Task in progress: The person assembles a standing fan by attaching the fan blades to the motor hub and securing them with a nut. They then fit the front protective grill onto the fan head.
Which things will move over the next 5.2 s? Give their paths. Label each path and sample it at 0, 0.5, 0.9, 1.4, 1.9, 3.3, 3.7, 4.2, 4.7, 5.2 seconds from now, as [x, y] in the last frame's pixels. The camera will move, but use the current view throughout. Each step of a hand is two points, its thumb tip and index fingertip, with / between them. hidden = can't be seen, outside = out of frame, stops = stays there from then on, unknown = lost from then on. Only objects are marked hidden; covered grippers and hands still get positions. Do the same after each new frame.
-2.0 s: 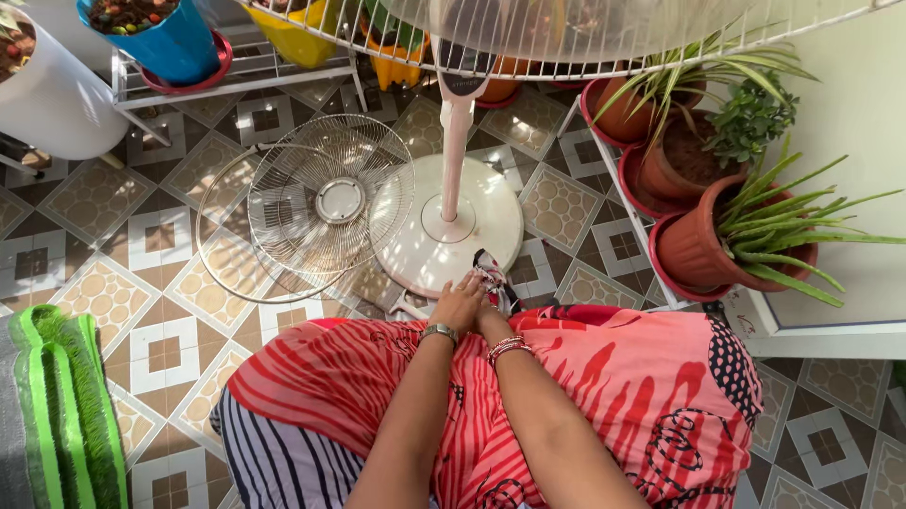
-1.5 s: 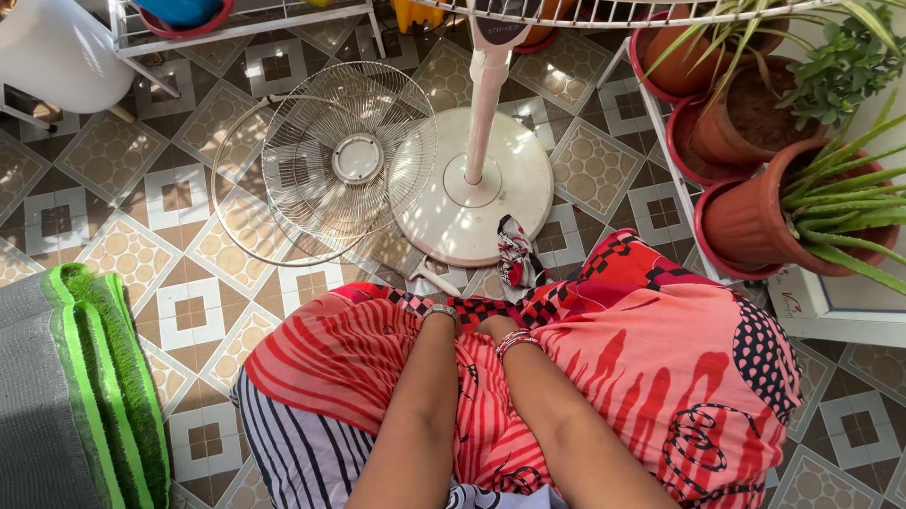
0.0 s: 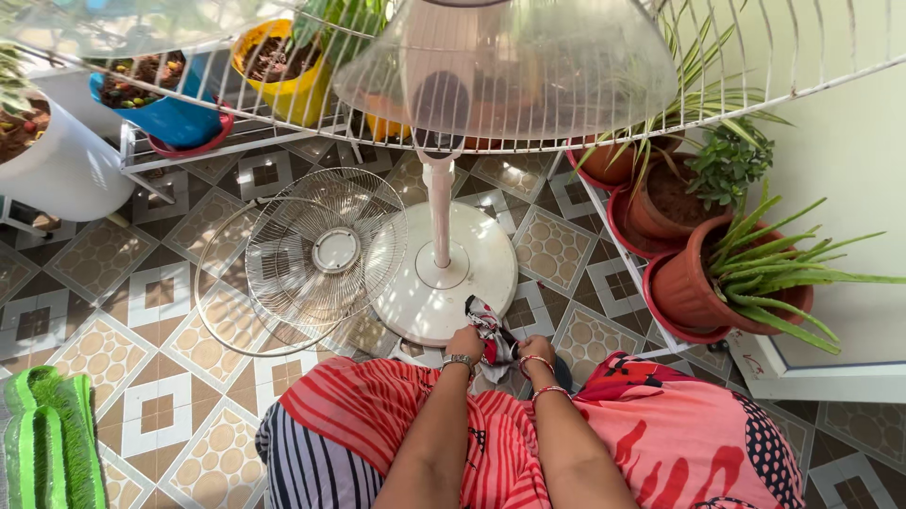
translucent three-blade fan propeller: [474, 28] [474, 28] [474, 28] [474, 28] outside outside outside outside outside outside
white round blade cap nut: hidden [513, 313] [460, 333] [505, 216] [532, 59] outside outside outside outside outside
left hand: [484, 338]/[482, 334] [505, 293]/[512, 281] [454, 250]/[469, 219] [332, 145]/[324, 87] [424, 39]/[397, 6] [397, 23]/[387, 16] [411, 32]/[400, 22] [392, 39]/outside [408, 89]/outside [415, 109]/outside
right hand: [518, 334]/[522, 332] [499, 309]/[507, 292] [462, 363]/[444, 330] [483, 274]/[495, 171] [506, 113]/[582, 17] outside outside outside outside outside

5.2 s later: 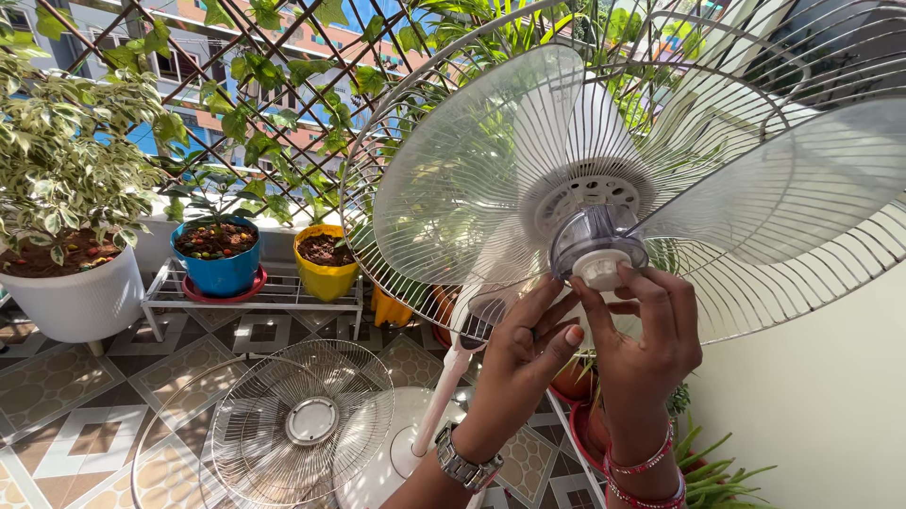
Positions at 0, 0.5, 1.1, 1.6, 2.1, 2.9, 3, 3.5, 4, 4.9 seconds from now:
translucent three-blade fan propeller: [597, 240] [593, 243] [598, 244] [600, 248] [598, 247] [601, 246] [599, 244] [602, 244] [603, 244] [612, 256]
white round blade cap nut: [602, 269] [595, 268] [600, 268] [604, 273] [600, 270] [604, 272] [601, 270] [606, 269] [607, 269] [643, 299]
left hand: [575, 331]/[557, 275] [536, 312]/[557, 281] [530, 304]/[557, 278] [527, 303]/[560, 282] [529, 305]/[560, 280] [532, 305]/[562, 279] [532, 306]/[562, 278] [536, 311]/[565, 282] [537, 312]/[565, 283] [540, 304]/[542, 267]
right hand: [579, 281]/[619, 269] [587, 292]/[605, 261] [576, 282]/[620, 274] [581, 281]/[619, 265] [587, 287]/[609, 267] [583, 279]/[617, 267] [586, 279]/[608, 266] [591, 284]/[617, 263] [583, 278]/[622, 266] [631, 314]/[672, 299]

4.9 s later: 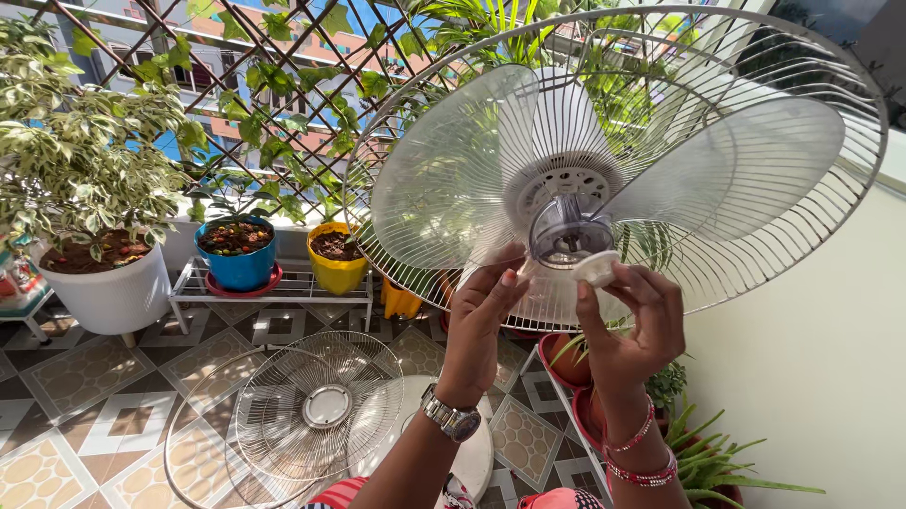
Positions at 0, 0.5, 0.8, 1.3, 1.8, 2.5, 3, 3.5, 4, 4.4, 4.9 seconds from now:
translucent three-blade fan propeller: [569, 233] [601, 241] [630, 240] [636, 259] [645, 350] outside outside outside outside stops
white round blade cap nut: [596, 269] [700, 306] [682, 302] [676, 296] [664, 364] outside outside outside outside stops
left hand: [513, 276]/[517, 248] [581, 271]/[555, 238] [606, 250]/[571, 218] [601, 258]/[572, 231] [612, 335]/[572, 316] outside outside outside [519, 396]/[520, 375] [531, 249]/[530, 234] [531, 228]/[511, 219]
right hand: [587, 282]/[619, 267] [727, 279]/[686, 273] [705, 261]/[652, 261] [686, 259]/[644, 254] [665, 335]/[630, 331] outside outside outside [582, 439]/[583, 419] [574, 284]/[595, 255] [573, 247]/[591, 239]

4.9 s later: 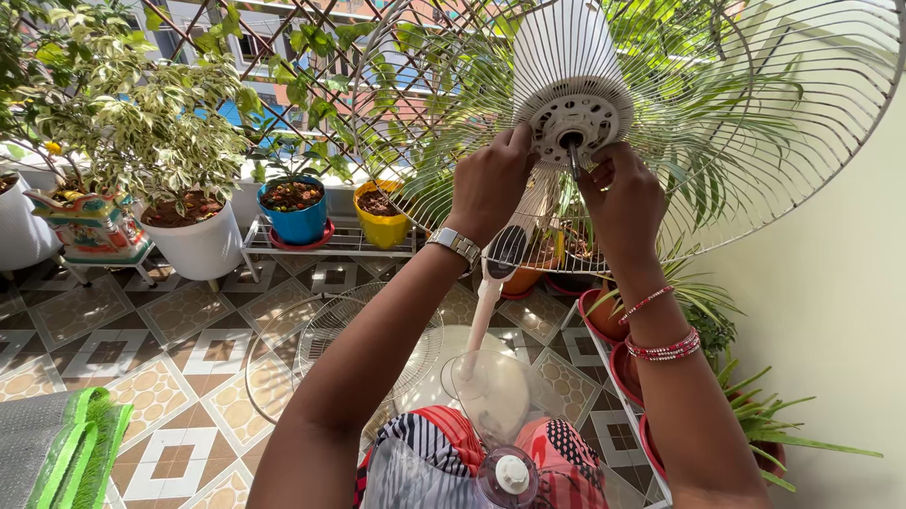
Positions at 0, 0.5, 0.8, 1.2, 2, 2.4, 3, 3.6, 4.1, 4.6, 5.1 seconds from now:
white grille locking ring: [571, 139] [569, 142] [563, 138] [566, 136] [575, 134] [574, 131] [577, 133] [586, 125] [575, 125] [580, 124] [584, 124]
left hand: [538, 155]/[519, 148] [519, 135]/[505, 137] [429, 23]/[411, 37] outside outside outside outside/[482, 8] outside outside outside outside
right hand: [582, 175]/[600, 165] [569, 181]/[600, 154] [543, 156]/[580, 110] [536, 144]/[584, 110] [544, 139]/[598, 107] [543, 137]/[594, 110] [545, 141]/[597, 131] [551, 133]/[607, 118] [547, 137]/[601, 106] [550, 134]/[607, 107] [553, 132]/[609, 116]

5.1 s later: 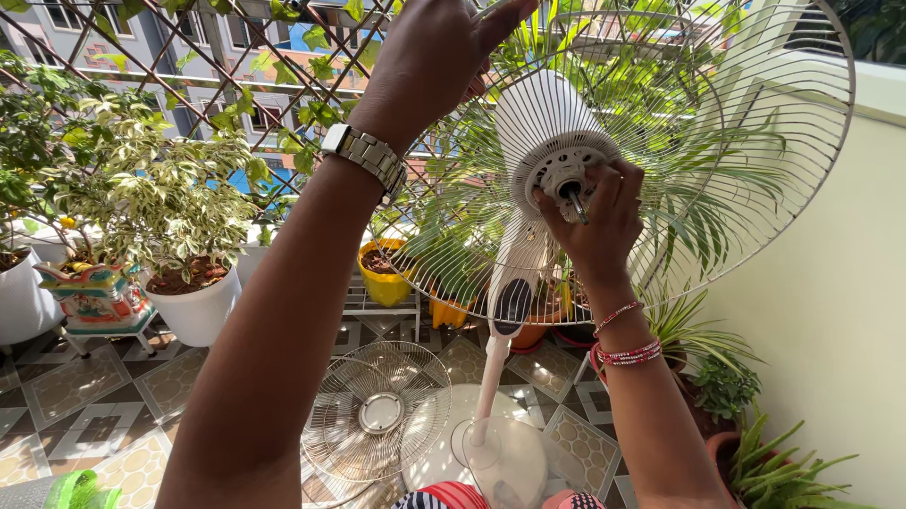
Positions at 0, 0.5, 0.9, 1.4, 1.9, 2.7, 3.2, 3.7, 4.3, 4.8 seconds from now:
translucent three-blade fan propeller: [505, 475] [505, 475] [505, 475] [505, 475] [505, 475] [505, 475] [505, 475] [505, 475] [505, 475] outside
white grille locking ring: [569, 184] [568, 184] [565, 186] [567, 180] [566, 187] [573, 186] [562, 202] stops
left hand: [477, 49]/outside [493, 35]/[503, 6] [477, 44]/[496, 23] [513, 24]/[461, 68] [493, 48]/[490, 21] [484, 60]/[508, 29] unknown
right hand: [539, 193]/[590, 177] [539, 194]/[592, 180] [536, 196]/[586, 179] [531, 190]/[585, 176] [535, 196]/[583, 181] [540, 190]/[592, 177] [533, 241]/[586, 206] outside outside outside

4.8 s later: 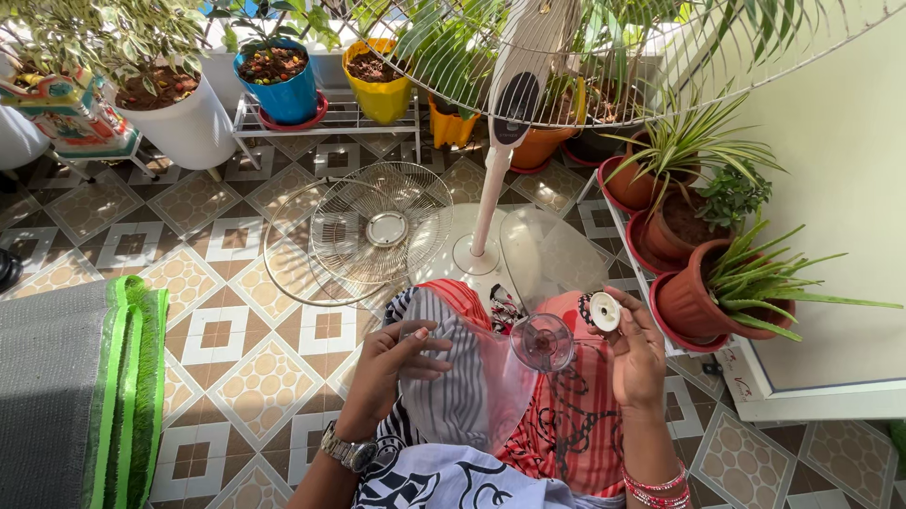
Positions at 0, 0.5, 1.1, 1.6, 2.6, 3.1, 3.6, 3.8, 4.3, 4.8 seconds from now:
translucent three-blade fan propeller: [541, 344] [560, 278] [591, 158] [653, 131] outside outside outside outside stops
white round blade cap nut: [604, 311] [690, 377] [665, 218] [648, 149] outside outside outside outside outside outside
left hand: [419, 332]/[434, 327] [401, 290]/[420, 276] [399, 219]/[415, 196] [491, 243]/[505, 220] outside [497, 12]/outside [581, 55]/outside [578, 59]/outside [586, 60]/outside [582, 59]/outside
right hand: [629, 312]/[612, 292] [685, 356]/[670, 345] [604, 212]/[659, 167] [599, 199]/[631, 178] [563, 18]/outside [573, 7]/outside [577, 1]/outside [578, 3]/outside outside outside

